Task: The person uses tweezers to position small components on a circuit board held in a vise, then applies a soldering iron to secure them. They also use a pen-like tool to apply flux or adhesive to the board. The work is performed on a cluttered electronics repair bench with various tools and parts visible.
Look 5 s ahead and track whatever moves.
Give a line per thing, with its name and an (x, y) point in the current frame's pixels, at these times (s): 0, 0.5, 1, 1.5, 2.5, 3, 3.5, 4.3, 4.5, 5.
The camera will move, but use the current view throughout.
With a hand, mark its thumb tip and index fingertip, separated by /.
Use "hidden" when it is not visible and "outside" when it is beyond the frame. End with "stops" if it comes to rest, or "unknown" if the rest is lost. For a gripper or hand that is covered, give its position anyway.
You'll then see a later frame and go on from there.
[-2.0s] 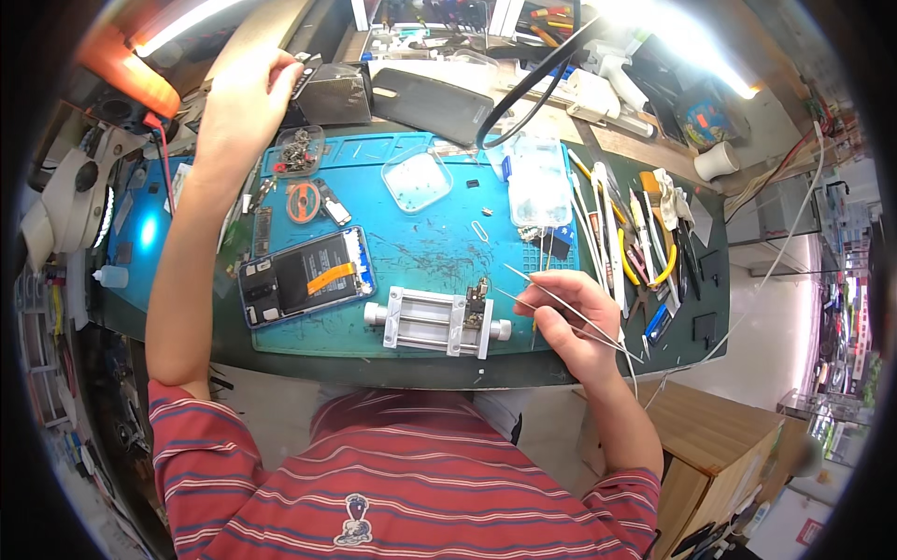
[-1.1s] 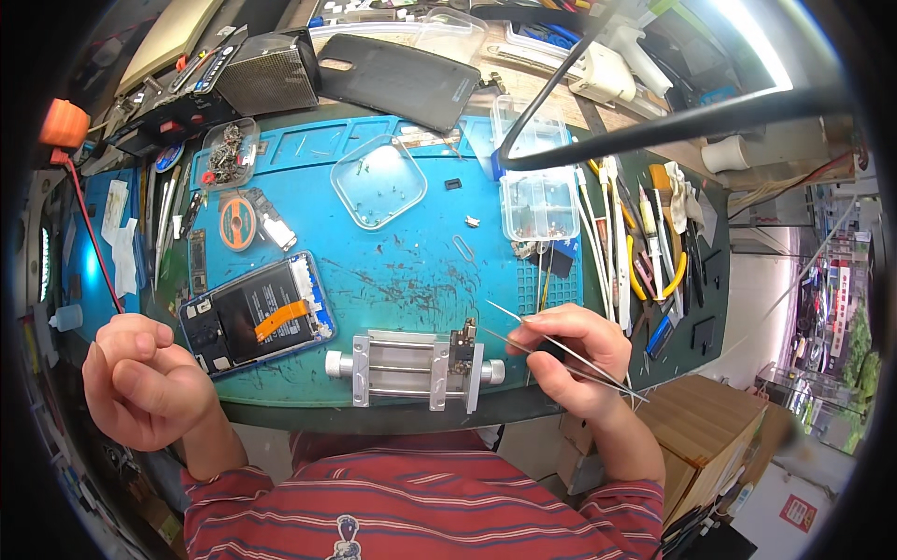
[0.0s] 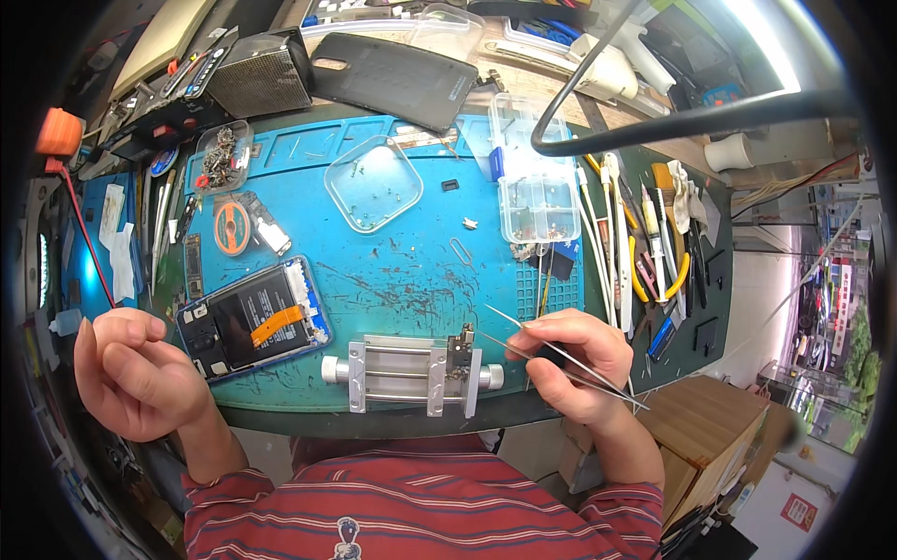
silver vise with clamped circuit board: (413, 374) (413, 374) (413, 374) (413, 374) (412, 321) (405, 370) stops
left hand: (106, 351)/(75, 313) (105, 348)/(75, 309) (110, 337)/(79, 298) (124, 331)/(95, 294) (347, 292)/(421, 278) (324, 342)/(352, 317) (320, 387)/(315, 401) unknown
right hand: (522, 367)/(524, 329) (523, 368)/(527, 329) (521, 367)/(524, 328) (535, 365)/(539, 323) (656, 291)/(665, 250) outside unknown

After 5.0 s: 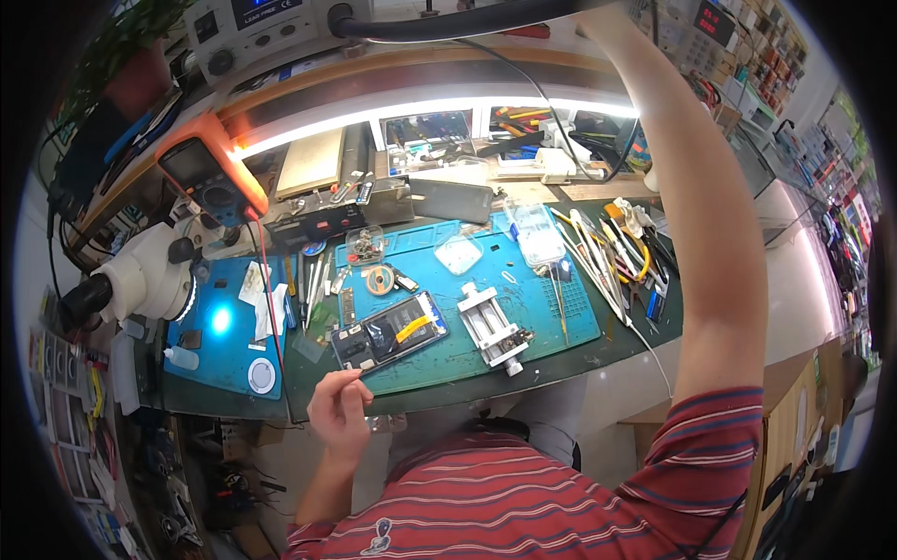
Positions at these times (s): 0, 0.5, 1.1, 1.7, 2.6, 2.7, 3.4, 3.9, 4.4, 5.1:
blue and yellow soldering iron: (580, 10) (638, 36) (635, 11) (622, 334) (612, 352) (610, 348) (610, 348) (629, 44) (602, 8) (619, 349)
left hand: (351, 384)/(354, 373) (382, 389)/(378, 382) (383, 387)/(377, 376) (494, 385)/(460, 328) (482, 395)/(450, 335) (481, 394)/(450, 334) (475, 398)/(445, 338) (485, 376)/(454, 326) (483, 375)/(451, 325) (477, 380)/(446, 323)
right hand: outside (628, 30)/(618, 22) outside/(621, 6) (632, 322)/(623, 328) (627, 338)/(616, 345) (624, 339)/(613, 344) (625, 342)/(611, 339) (609, 51)/(603, 25) outside/(598, 10) (612, 349)/(614, 339)

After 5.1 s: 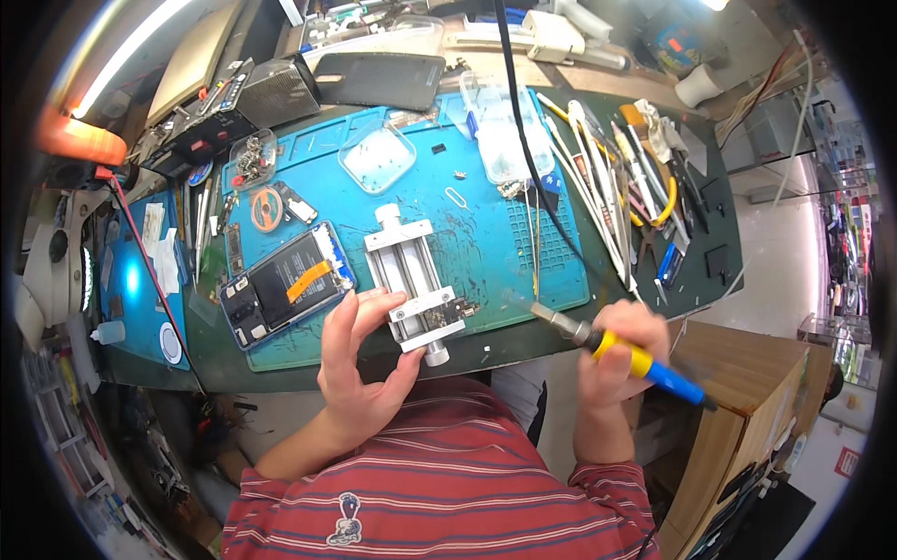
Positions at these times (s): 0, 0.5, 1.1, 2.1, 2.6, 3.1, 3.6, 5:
blue and yellow soldering iron: (617, 351) (595, 352) (588, 356) (588, 354) (588, 354) (588, 354) hidden hidden
left hand: (409, 346)/(346, 286) (402, 365)/(332, 306) (410, 363)/(334, 306) (410, 364)/(332, 305) unknown
right hand: (607, 359)/(613, 325) (596, 339)/(587, 338) (589, 350)/(581, 343) stops

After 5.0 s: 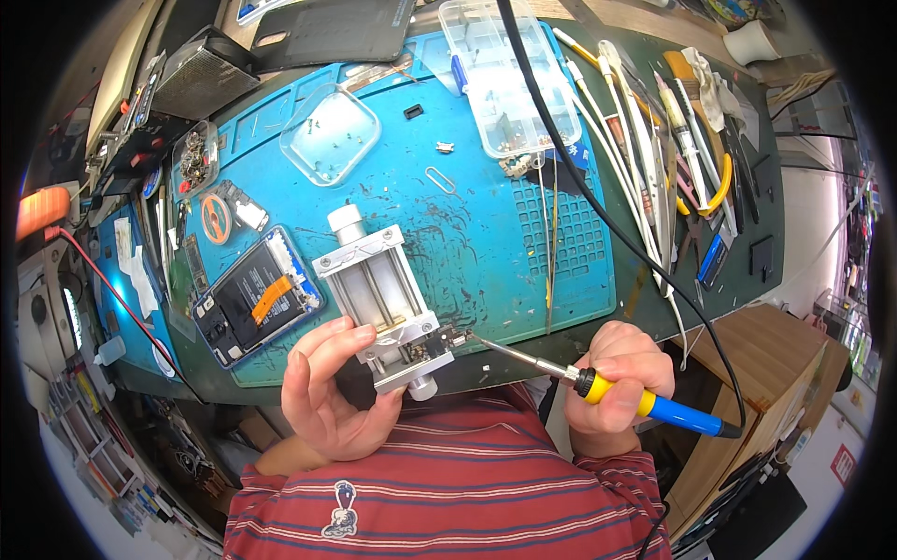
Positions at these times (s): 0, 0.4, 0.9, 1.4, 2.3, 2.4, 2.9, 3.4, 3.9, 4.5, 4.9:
silver vise with clamped circuit board: hidden (382, 307) (383, 307) (382, 306) (382, 306) (382, 306) (380, 307) (378, 305) (392, 318) (397, 315) (401, 315)
blue and yellow soldering iron: hidden (608, 392) (607, 393) (607, 393) (607, 394) (606, 392) (608, 392) (632, 384) (653, 375) hidden hidden

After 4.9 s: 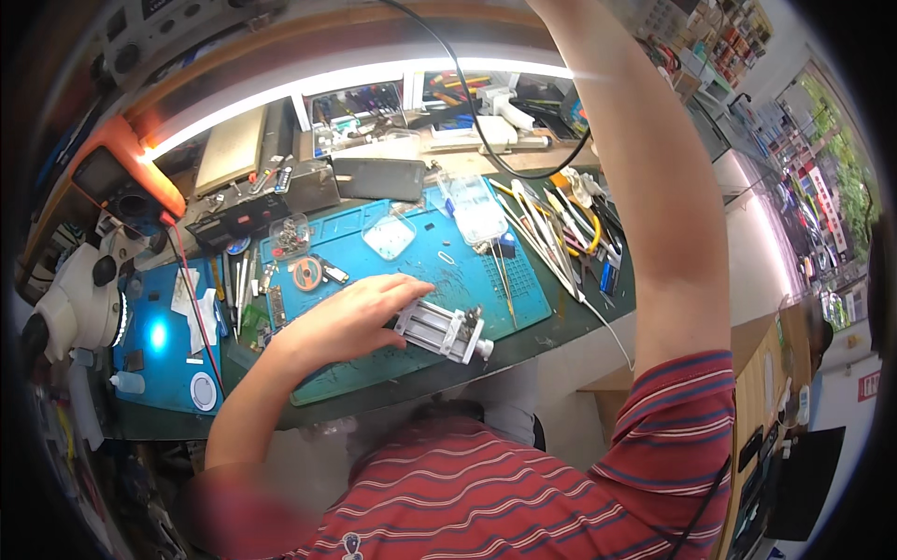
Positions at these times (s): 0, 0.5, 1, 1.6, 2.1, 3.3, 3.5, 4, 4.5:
silver vise with clamped circuit board: (436, 328) (455, 313) stops
small translucent squeeze bottle: (129, 382) (129, 382) (129, 382) (271, 439) (280, 461) (147, 388) (155, 378) stops
grey-white toothbrush: hidden hidden (594, 163) (420, 467) (393, 468) (510, 390) (565, 346) (565, 290) (541, 279)
left hand: (403, 343)/(433, 290) (433, 350)/(430, 284) (171, 397)/(140, 397) (266, 436)/(257, 413) (278, 453)/(284, 441) (155, 391)/(129, 381) (150, 398)/(121, 391) (440, 284)/(446, 254) (463, 293)/(463, 266)
right hand: outside (553, 194)/(555, 189) (573, 149)/(576, 162) (428, 454)/(393, 440) (390, 461)/(356, 452) (521, 388)/(486, 369) (576, 344)/(548, 320) (574, 321)/(566, 287) (567, 294)/(548, 270)

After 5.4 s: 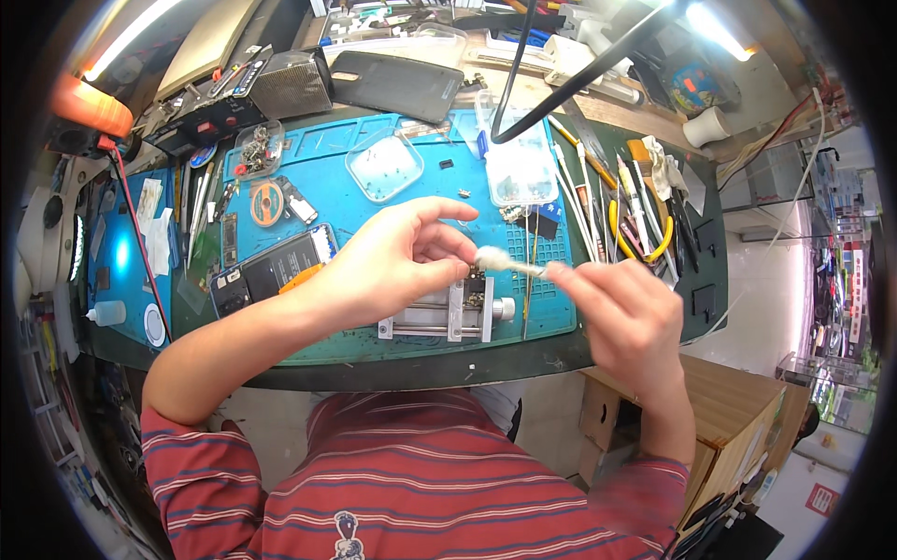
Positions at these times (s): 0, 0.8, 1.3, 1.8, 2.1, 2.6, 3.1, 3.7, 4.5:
grey-white toothbrush: (549, 273) (547, 264) (546, 276) (559, 263) (670, 212) (655, 257) (648, 251) (637, 241) (637, 241)
flux syringe: (626, 181) (626, 181) (626, 181) (626, 181) (626, 181) (626, 181) (637, 185) (556, 370) (556, 301)
right hand: (592, 297)/(561, 262) (594, 293)/(563, 257) (595, 294)/(569, 256) (593, 294)/(566, 259) (667, 249)/(665, 211) (677, 259)/(680, 257) (641, 203)/(654, 200) (611, 447)/(566, 390) (728, 313)/(584, 345)

